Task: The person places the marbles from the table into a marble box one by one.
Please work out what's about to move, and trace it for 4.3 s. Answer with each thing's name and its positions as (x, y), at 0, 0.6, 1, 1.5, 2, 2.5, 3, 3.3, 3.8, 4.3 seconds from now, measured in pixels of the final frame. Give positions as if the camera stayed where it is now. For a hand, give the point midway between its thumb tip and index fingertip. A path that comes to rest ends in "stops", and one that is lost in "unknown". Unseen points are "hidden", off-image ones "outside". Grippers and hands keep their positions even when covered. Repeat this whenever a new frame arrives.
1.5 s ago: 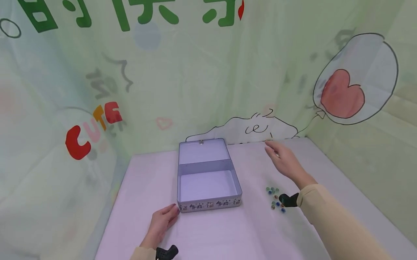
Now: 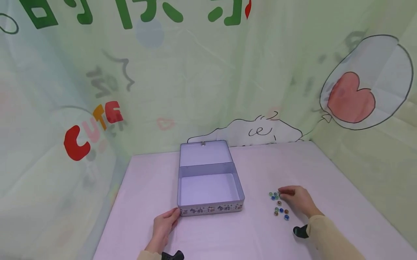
green glass marble: (280, 195) (284, 184) (283, 167) (232, 164) (213, 176) (211, 176) (204, 192) stops
right hand: (289, 194) (293, 184) (294, 165) (246, 161) (226, 172) (225, 171) (229, 168) (246, 164) (286, 174) (287, 191)

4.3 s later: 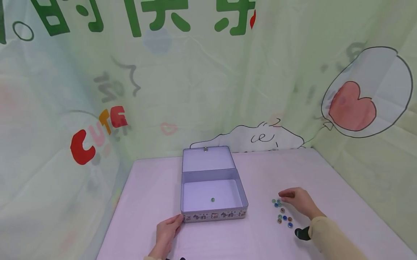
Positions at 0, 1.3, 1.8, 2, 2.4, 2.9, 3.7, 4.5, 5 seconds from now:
teal glass marble: (279, 201) (279, 191) (260, 177) (243, 178) (228, 184) (227, 198) stops
right hand: (290, 197) (288, 190) (269, 175) (252, 175) (238, 182) (236, 184) (267, 178) (289, 194) (286, 201)

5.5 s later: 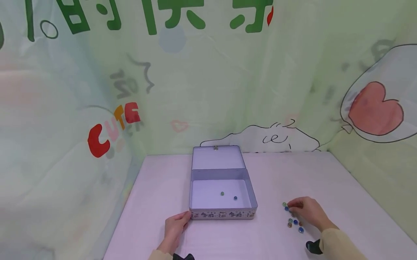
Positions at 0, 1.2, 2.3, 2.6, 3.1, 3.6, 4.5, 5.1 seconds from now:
blue-green glass marble: (290, 209) (261, 180) (226, 197) stops
green glass marble: (285, 204) (285, 204) (285, 204) (285, 204) (285, 204) (285, 204) (286, 205) (287, 196)
right hand: (298, 207) (269, 177) (241, 183) (244, 182) (269, 179) (290, 189) (291, 202) (293, 193)

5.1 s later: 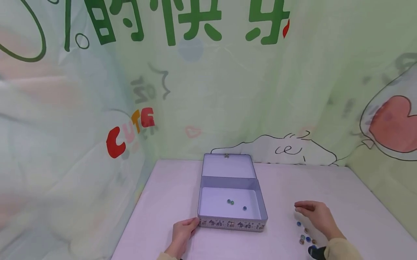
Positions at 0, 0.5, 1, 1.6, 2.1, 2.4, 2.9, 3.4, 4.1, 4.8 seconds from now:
green glass marble: (296, 209) (280, 197) (252, 197) (243, 202) (231, 209) stops
right hand: (305, 207) (288, 195) (260, 193) (253, 195) (256, 194) (268, 192) (309, 198) (313, 211) (306, 221) (306, 214)

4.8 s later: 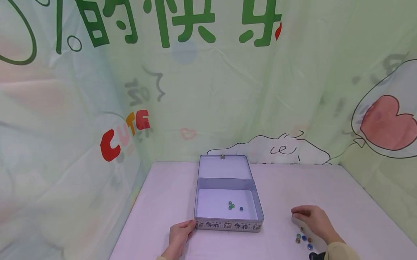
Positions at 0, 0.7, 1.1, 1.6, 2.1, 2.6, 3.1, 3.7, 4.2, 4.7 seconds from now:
blue glass marble: (293, 216) (273, 197) (249, 197) (228, 199) (228, 210) stops
right hand: (301, 213) (282, 196) (259, 195) (237, 196) (238, 196) (252, 194) (303, 201) (314, 216) (311, 224) (309, 229)

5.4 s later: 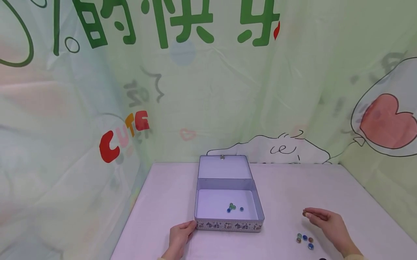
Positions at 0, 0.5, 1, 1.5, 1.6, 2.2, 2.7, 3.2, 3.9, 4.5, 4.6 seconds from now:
amber glass marble: (304, 214) (275, 201) (244, 198) (238, 199) (221, 202) stops
right hand: (314, 212) (286, 198) (254, 195) (249, 196) (249, 196) (259, 195) (298, 202) (320, 222) (315, 236) stops

